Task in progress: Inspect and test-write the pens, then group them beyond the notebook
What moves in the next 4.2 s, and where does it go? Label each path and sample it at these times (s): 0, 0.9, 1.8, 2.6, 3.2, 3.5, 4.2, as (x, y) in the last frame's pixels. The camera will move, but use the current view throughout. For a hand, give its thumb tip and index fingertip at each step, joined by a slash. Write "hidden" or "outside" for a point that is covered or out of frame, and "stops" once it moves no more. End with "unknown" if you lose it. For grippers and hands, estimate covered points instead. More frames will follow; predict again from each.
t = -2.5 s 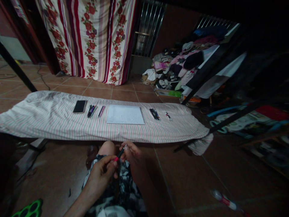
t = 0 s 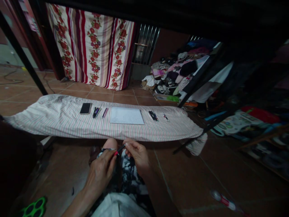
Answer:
pink pen with black grip: (116, 153) (119, 162) (119, 162) (128, 162) (121, 165) stops
left hand: (115, 156)/(118, 153) (120, 163)/(123, 162) (120, 164)/(123, 164) (128, 164)/(131, 166) (122, 167)/(125, 167) (124, 167)/(128, 169) (122, 166)/(126, 169)
right hand: (125, 143)/(123, 145) (130, 149)/(126, 148) (129, 148)/(125, 148) (137, 149)/(132, 149) (129, 151)/(125, 150) (131, 151)/(128, 151) (130, 150)/(126, 151)

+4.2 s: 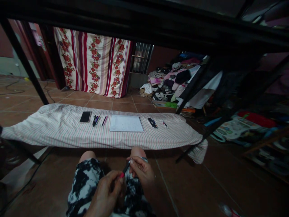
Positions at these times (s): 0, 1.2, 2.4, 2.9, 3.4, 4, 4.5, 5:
pink pen with black grip: (122, 175) (123, 171) (131, 123) (128, 124) (130, 123) stops
left hand: (123, 177)/(126, 179) (124, 173)/(126, 174) (131, 124)/(132, 125) (129, 124)/(129, 126) (132, 123)/(131, 126) stops
right hand: (130, 159)/(126, 160) (129, 156)/(126, 158) (137, 116)/(135, 118) (132, 119)/(131, 120) (134, 118)/(132, 118) stops

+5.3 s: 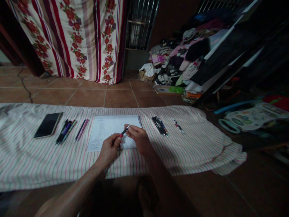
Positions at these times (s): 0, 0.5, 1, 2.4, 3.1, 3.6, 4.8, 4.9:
pink pen with black grip: (121, 135) (121, 136) (121, 136) (120, 134) (122, 132) (124, 128) (129, 120) (127, 120)
left hand: (121, 137)/(123, 137) (121, 138)/(122, 136) (122, 138)/(123, 137) (120, 137)/(120, 135) (120, 135)/(121, 132) (114, 131)/(119, 132) (119, 145)/(121, 136) (120, 145)/(120, 136)
right hand: (128, 127)/(125, 126) (127, 126)/(126, 127) (128, 126)/(126, 125) (128, 127)/(128, 123) (125, 132)/(121, 129) (132, 128)/(128, 125) (121, 115)/(120, 117) (120, 115)/(118, 116)

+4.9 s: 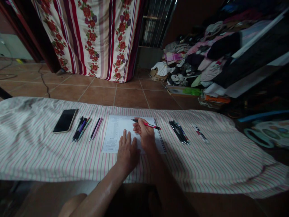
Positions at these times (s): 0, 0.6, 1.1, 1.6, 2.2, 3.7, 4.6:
pink pen with black grip: (146, 124) (140, 122) (138, 123) (138, 122) (135, 122) (136, 122) hidden
left hand: (136, 150)/(136, 140) (133, 145)/(135, 137) (135, 146)/(133, 135) (133, 143)/(133, 136) (129, 139)/(135, 133) (129, 137)/(132, 135) (126, 136)/(127, 132)
right hand: (139, 119)/(135, 119) (131, 119)/(131, 119) stops

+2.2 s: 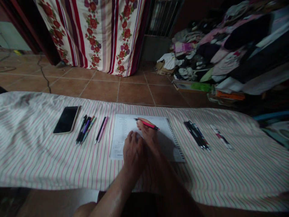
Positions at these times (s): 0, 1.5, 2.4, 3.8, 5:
left hand: (141, 144)/(147, 137) (141, 141)/(143, 139) (136, 140)/(137, 134) (141, 137)/(142, 134) (137, 140)/(138, 137)

